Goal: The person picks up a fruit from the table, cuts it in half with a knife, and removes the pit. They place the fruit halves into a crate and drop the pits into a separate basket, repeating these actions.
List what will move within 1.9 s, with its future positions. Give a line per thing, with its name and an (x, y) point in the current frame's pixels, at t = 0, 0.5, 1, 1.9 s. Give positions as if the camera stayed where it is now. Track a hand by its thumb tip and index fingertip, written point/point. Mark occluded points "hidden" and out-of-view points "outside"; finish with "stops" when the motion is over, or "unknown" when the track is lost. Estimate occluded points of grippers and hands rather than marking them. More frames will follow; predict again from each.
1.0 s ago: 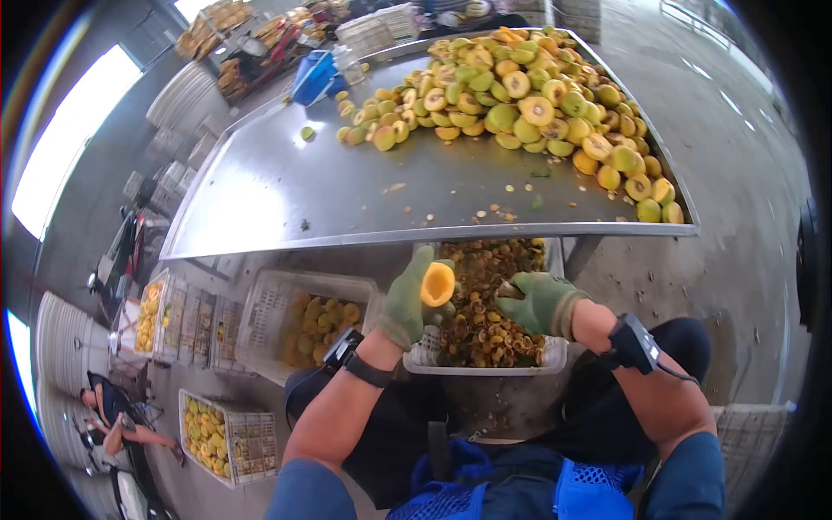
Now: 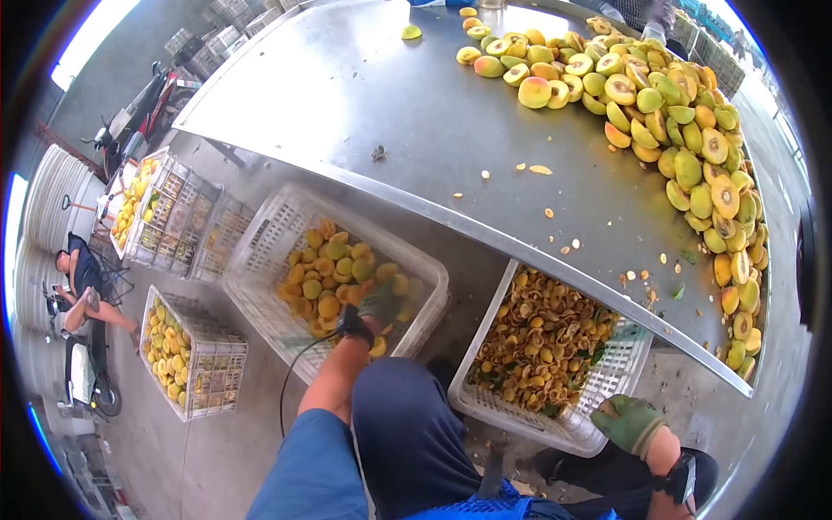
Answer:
blushed yellow peach half: (534, 92) (534, 92) (554, 86) (660, 296)
small pitting knife: (606, 408) (617, 420) (646, 411) (706, 323)
left hand: (396, 303)/(393, 278) (354, 234)/(360, 224) (566, 108)/(550, 82) (691, 303)/(682, 275)
right hand: (604, 428)/(601, 422) (616, 442)/(606, 423) (642, 426)/(646, 416) (702, 332)/(693, 329)

